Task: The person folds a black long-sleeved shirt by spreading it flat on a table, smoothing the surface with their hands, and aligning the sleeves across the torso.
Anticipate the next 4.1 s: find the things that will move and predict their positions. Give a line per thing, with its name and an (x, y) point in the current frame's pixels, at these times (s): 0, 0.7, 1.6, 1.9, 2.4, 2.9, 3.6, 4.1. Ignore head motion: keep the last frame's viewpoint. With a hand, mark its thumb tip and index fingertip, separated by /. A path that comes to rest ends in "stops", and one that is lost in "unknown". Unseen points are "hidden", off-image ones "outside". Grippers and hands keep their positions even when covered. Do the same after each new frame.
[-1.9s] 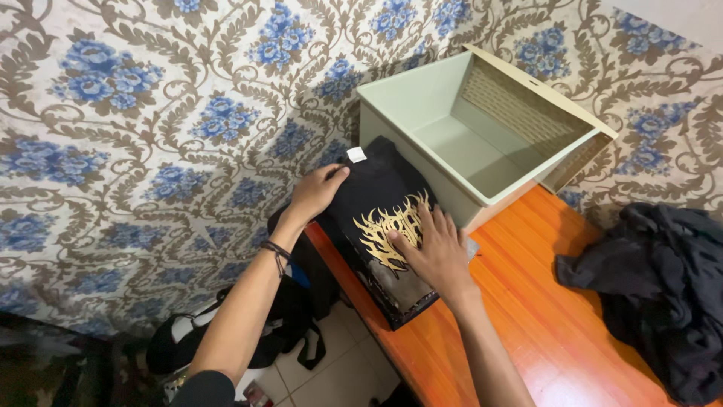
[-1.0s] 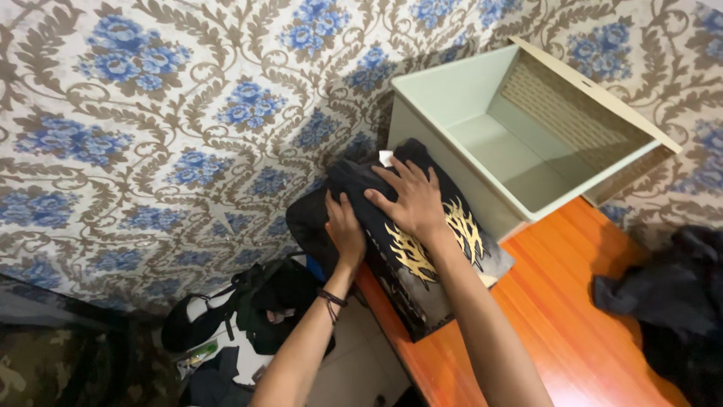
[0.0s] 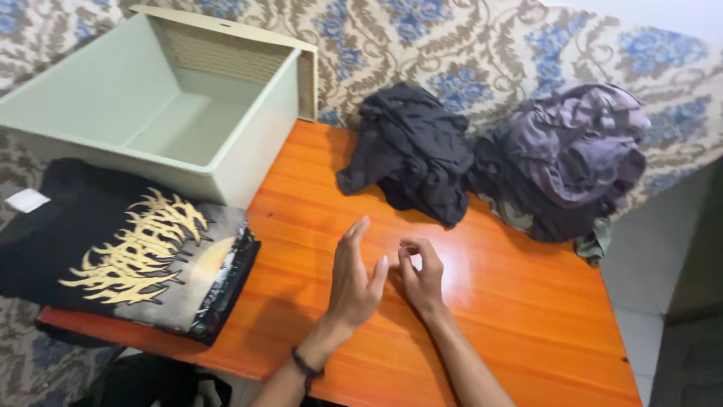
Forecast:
black long-sleeved shirt: (412, 153) (412, 153) (412, 153) (412, 153) (406, 162) (420, 212) (393, 302) (361, 315)
left hand: (383, 261)/(364, 224) (414, 250)/(405, 221) (417, 265)/(420, 263) (422, 260)/(423, 257) (419, 222)/(420, 210) (412, 226)/(407, 213) (404, 281)/(389, 260) (334, 275)/(337, 263)
right hand: (400, 252)/(402, 245) (429, 243)/(429, 237) (432, 248)/(431, 245) (435, 249)/(436, 239) (444, 175)/(449, 173) (418, 324)/(422, 323) (456, 265)/(451, 264) (439, 320)/(434, 291)

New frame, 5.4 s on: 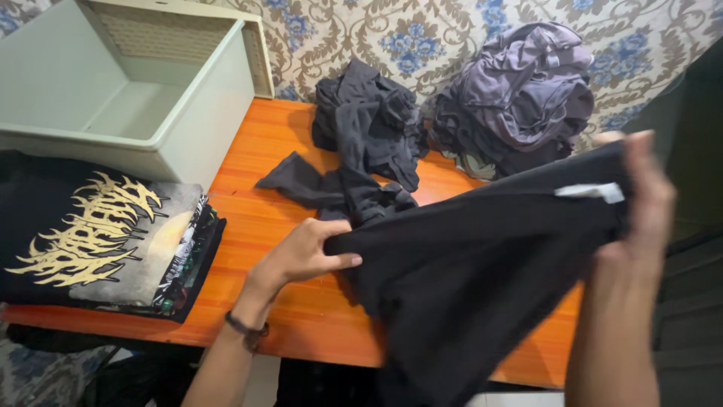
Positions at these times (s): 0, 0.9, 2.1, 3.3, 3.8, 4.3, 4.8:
black long-sleeved shirt: (458, 271) (442, 230) (447, 253) (429, 270) (410, 302) (399, 279) (427, 242)
left hand: (357, 261)/(342, 245) (391, 179)/(396, 113) (431, 259)/(427, 236) (401, 263)/(408, 259) (356, 245)/(383, 244) (354, 231)/(360, 217) (409, 320)/(419, 267)
right hand: (640, 139)/(607, 151) (492, 169)/(488, 162) (471, 223)/(466, 232) (445, 306)/(455, 247) (454, 285)/(454, 278) (494, 228)/(459, 227) (525, 196)/(477, 185)

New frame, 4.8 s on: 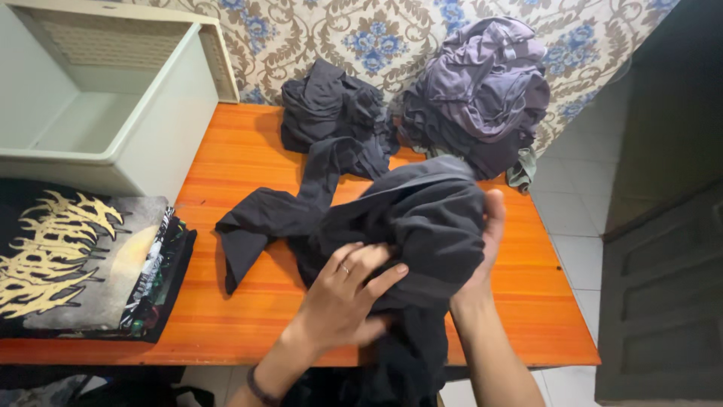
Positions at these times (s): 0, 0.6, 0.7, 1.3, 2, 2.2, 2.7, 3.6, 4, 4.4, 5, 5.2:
black long-sleeved shirt: (401, 243) (364, 268) (361, 279) (383, 275) (346, 270) (355, 276) (370, 279) (371, 229) (367, 254) (374, 267) (367, 262) (366, 279)
left hand: (389, 323)/(393, 269) (343, 196)/(322, 194) (345, 202)/(325, 204) (351, 265)/(343, 269) (226, 190)/(246, 201) (276, 225)/(274, 212) (338, 297)/(347, 253) (166, 150)/(168, 153) (298, 199)/(313, 184) (345, 239)/(345, 225) (369, 305)/(375, 268) (337, 280)/(332, 270)
right hand: (491, 190)/(445, 183) (408, 266)/(441, 196) (410, 296)/(408, 203) (429, 264)/(448, 261) (470, 291)/(459, 276) (450, 305)/(444, 296) (468, 229)/(474, 224) (570, 237)/(579, 237) (461, 221)/(456, 204) (445, 222)/(442, 213) (407, 299)/(407, 279) (424, 303)/(429, 288)

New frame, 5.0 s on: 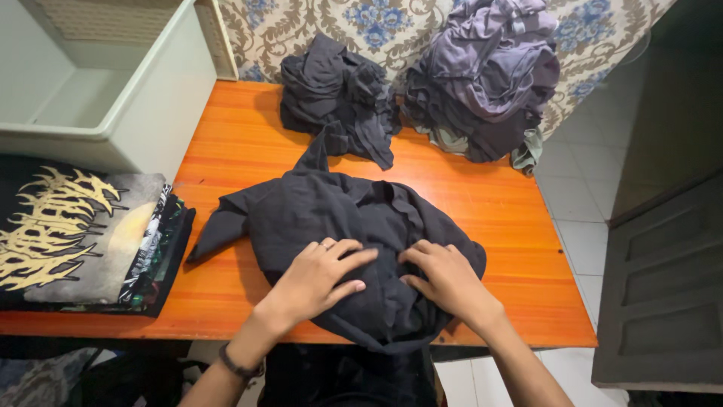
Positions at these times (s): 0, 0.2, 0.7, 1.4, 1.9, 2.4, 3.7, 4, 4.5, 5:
black long-sleeved shirt: (361, 243) (360, 261) (366, 215) (354, 213) (359, 220) (351, 252) (370, 258) stops
left hand: (362, 285)/(369, 249) (330, 261)/(325, 251) (180, 128)/(173, 123) (374, 327)/(389, 289) (333, 243)/(327, 239) (289, 345)/(292, 338) (343, 338)/(356, 339) (345, 316)/(346, 303) (335, 251)/(343, 253) (358, 295)/(364, 279)
right hand: (401, 281)/(402, 261) (419, 285)/(424, 270) (566, 141)/(541, 156) (403, 329)/(396, 294) (426, 254)/(431, 247) (410, 281)/(411, 272) (388, 345)/(395, 322) (411, 304)/(413, 300) (384, 300)/(384, 288) (400, 295)/(405, 284)

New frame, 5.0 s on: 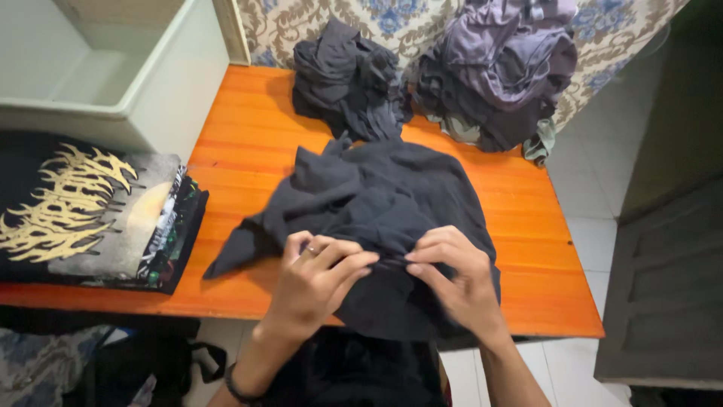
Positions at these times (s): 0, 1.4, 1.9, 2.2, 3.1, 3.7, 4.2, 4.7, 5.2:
black long-sleeved shirt: (378, 232) (381, 260) (378, 258) (384, 264) (397, 257) (393, 258) (373, 258) (380, 256) (397, 246)
left hand: (368, 272)/(374, 256) (345, 283)/(368, 246) (337, 267)/(355, 222) (339, 267)/(360, 217) (381, 273)/(364, 275) (377, 275)/(371, 265) (343, 185)/(352, 201) (346, 195)/(342, 209) (382, 196)/(397, 154)
right hand: (409, 273)/(414, 263) (400, 267)/(401, 261) (385, 262)/(387, 254) (431, 211)/(432, 216) (488, 194)/(468, 202) (396, 275)/(391, 262) (371, 273)/(372, 241) (427, 224)/(423, 213) (442, 127)/(450, 130)

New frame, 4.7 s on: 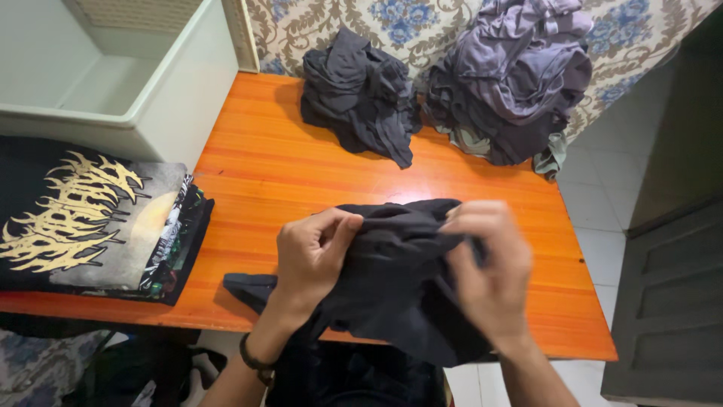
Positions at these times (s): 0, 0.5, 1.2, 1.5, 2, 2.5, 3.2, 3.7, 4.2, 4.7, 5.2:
black long-sleeved shirt: (390, 277) (411, 273) (414, 279) (396, 287) (396, 294) (397, 299) (397, 304) (387, 308) (413, 295) (406, 301) (411, 299)
left hand: (356, 212)/(350, 225) (396, 220)/(413, 178) (401, 252)/(395, 216) (382, 224)/(364, 222) (373, 245)/(362, 250) (397, 269)/(374, 246) (388, 238)/(382, 234) (354, 214)/(358, 222) (379, 244)/(379, 233) (410, 282)/(411, 260) (401, 279)/(407, 253)
right hand: (439, 246)/(435, 235) (460, 151)/(468, 154) (490, 185)/(485, 178) (454, 221)/(438, 237) (393, 277)/(386, 256) (437, 217)/(440, 216) (413, 261)/(436, 235) (424, 246)/(432, 224) (465, 215)/(448, 211) (450, 232)/(433, 231) (467, 254)/(449, 244)

